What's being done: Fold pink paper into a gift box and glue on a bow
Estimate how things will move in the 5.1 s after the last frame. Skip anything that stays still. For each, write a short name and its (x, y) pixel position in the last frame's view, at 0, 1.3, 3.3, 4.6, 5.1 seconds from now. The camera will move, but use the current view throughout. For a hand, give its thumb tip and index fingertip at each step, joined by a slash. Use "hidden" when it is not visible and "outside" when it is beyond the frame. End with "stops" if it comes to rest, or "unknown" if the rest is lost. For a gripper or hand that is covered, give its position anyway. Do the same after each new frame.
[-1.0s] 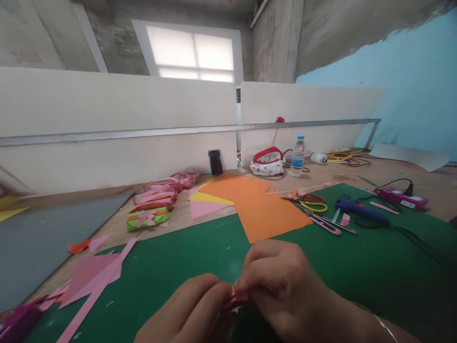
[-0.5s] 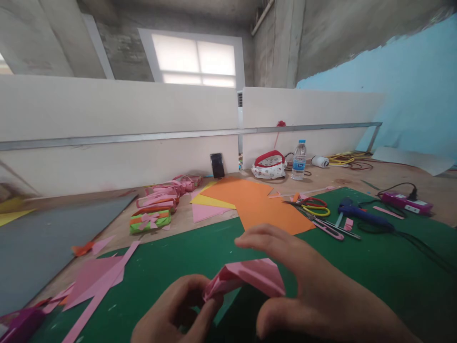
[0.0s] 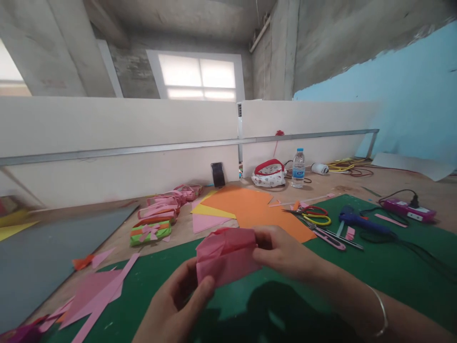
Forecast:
folded pink paper box: (226, 255) (227, 239) hidden hidden hidden
yellow-handled scissors: (308, 215) (308, 215) (308, 215) (225, 269) (221, 272)
left hand: (217, 268)/(216, 259) (227, 249)/(211, 218) unknown
right hand: (254, 260)/(235, 256) (240, 237)/(229, 227) (297, 198)/(296, 194) (220, 296)/(223, 261) (220, 296)/(220, 266)

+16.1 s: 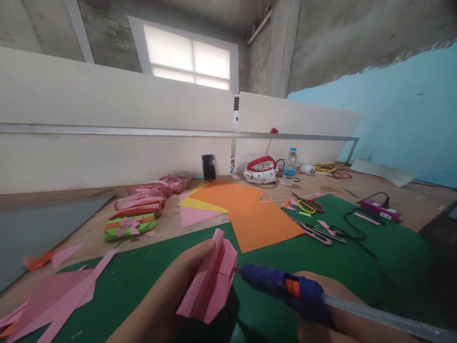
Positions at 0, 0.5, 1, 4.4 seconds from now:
folded pink paper box: (210, 278) (209, 279) (210, 279) (205, 314)
blue hot glue gun: (285, 294) (289, 288) (299, 265) (330, 225)
left hand: (222, 241)/(228, 265) (227, 243)/(233, 257) (222, 239)/(229, 260) unknown

